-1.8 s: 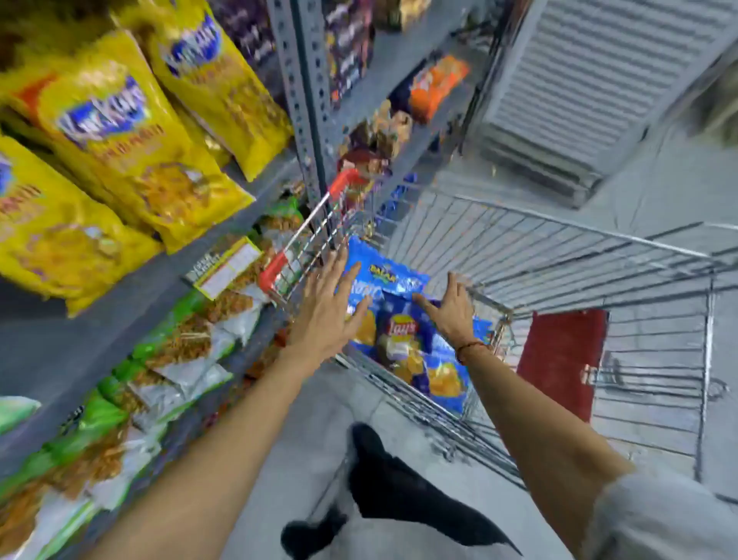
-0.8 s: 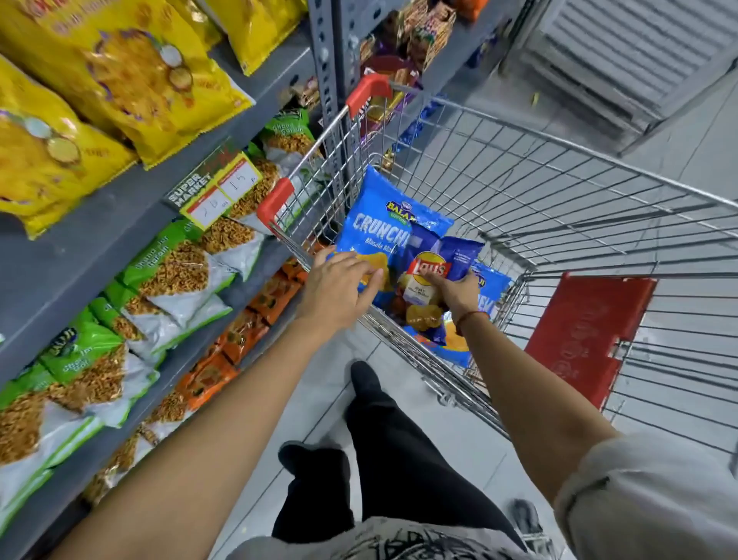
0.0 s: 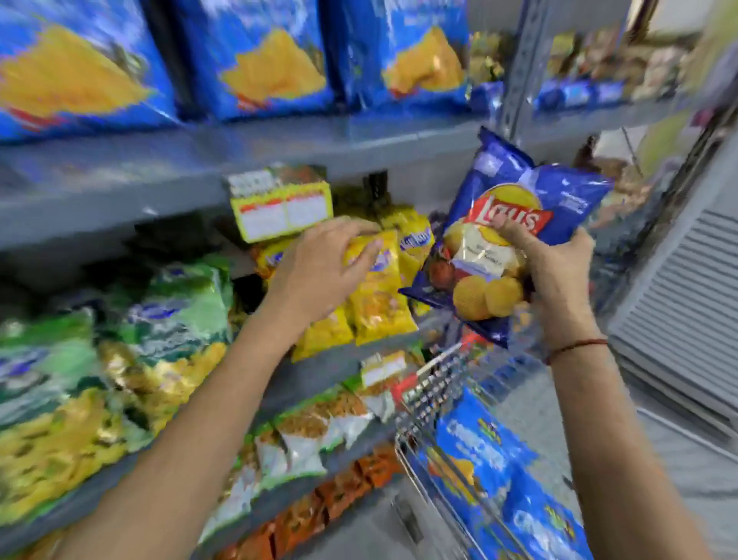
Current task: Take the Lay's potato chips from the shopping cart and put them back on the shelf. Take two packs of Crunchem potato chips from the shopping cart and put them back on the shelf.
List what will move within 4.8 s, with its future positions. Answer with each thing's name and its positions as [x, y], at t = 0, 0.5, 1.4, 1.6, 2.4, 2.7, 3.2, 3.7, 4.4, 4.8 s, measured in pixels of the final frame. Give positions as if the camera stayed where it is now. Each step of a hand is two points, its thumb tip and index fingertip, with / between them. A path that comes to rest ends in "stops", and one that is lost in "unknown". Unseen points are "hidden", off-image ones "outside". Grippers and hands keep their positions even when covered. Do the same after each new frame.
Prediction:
dark blue Lay's chips bag: [502, 237] outside outside outside stops
blue Balaji Crunchem chips bag: [542, 525] [542, 525] [542, 525] [542, 525] [542, 525] [542, 525] [542, 525] [544, 525] [594, 424] [536, 281]
left hand: [382, 241]/[378, 233] outside outside outside [433, 332]/[426, 323] [485, 449]/[478, 432] [533, 507]/[511, 492] [547, 532]/[500, 514] [575, 431]/[554, 417] [515, 292]/[489, 270]
right hand: [495, 215]/[516, 210] outside outside outside [479, 335]/[482, 336] [525, 465]/[534, 473] [551, 541]/outside [544, 535]/[553, 548] [596, 433]/[614, 436] [540, 286]/[557, 281]

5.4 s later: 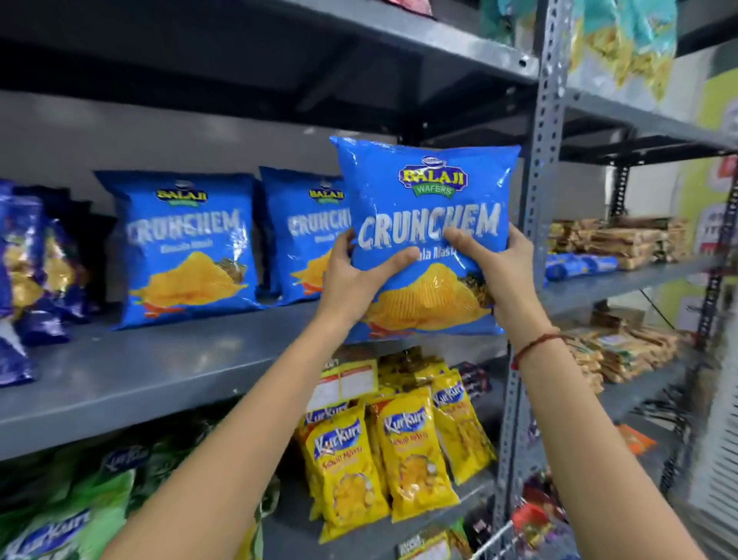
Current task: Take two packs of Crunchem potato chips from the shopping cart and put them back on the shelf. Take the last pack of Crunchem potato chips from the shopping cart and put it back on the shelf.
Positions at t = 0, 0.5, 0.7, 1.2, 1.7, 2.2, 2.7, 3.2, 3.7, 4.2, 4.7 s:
blue Balaji Crunchem chips bag: [427, 237] [347, 234] [346, 241] [325, 248] stops
blue Balaji Crunchem chips bag: outside outside outside outside outside outside outside outside outside [594, 374] [449, 213]
left hand: [418, 254]/[377, 231] [346, 240]/[306, 228] [338, 246]/[298, 238] [352, 252]/[309, 223] [499, 428]/[490, 404] outside outside outside outside [584, 422]/[544, 364] [426, 278]/[390, 218]
right hand: [445, 236]/[459, 221] [368, 228]/[379, 217] [361, 234]/[371, 231] [412, 247]/[421, 242] [531, 415]/[535, 413] outside outside outside outside [623, 427]/[626, 391] [479, 271]/[482, 234]

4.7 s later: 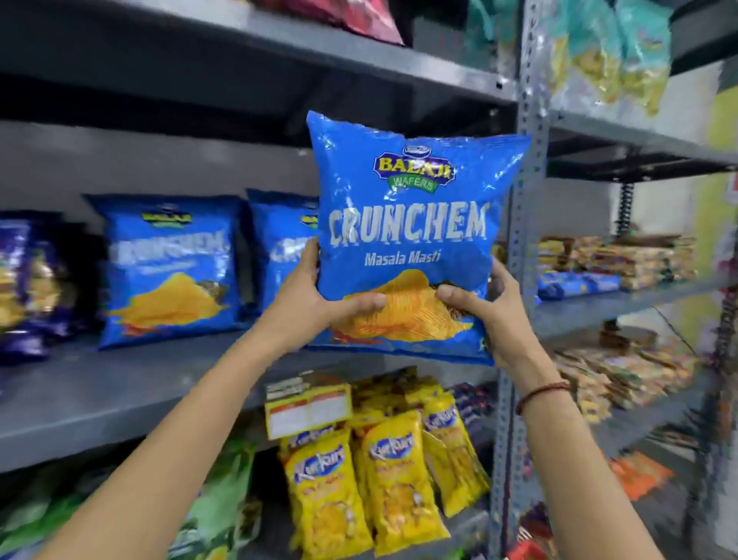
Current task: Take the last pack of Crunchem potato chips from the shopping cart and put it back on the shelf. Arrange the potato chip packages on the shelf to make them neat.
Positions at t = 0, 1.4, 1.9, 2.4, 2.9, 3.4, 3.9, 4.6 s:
blue Balaji Crunchem chips bag: [409, 237] [138, 280] [138, 280] [138, 280] [138, 280] [148, 282] [155, 270] [147, 271]
left hand: [383, 304]/[352, 242] [48, 324]/[2, 273] outside outside outside [95, 245]/[85, 258] [98, 254]/[105, 260] [288, 251]/[262, 221]
right hand: [439, 297]/[449, 258] [130, 275]/[165, 235] outside outside [64, 262]/[99, 231] [184, 249]/[228, 256] [200, 244]/[222, 253] [332, 224]/[365, 216]

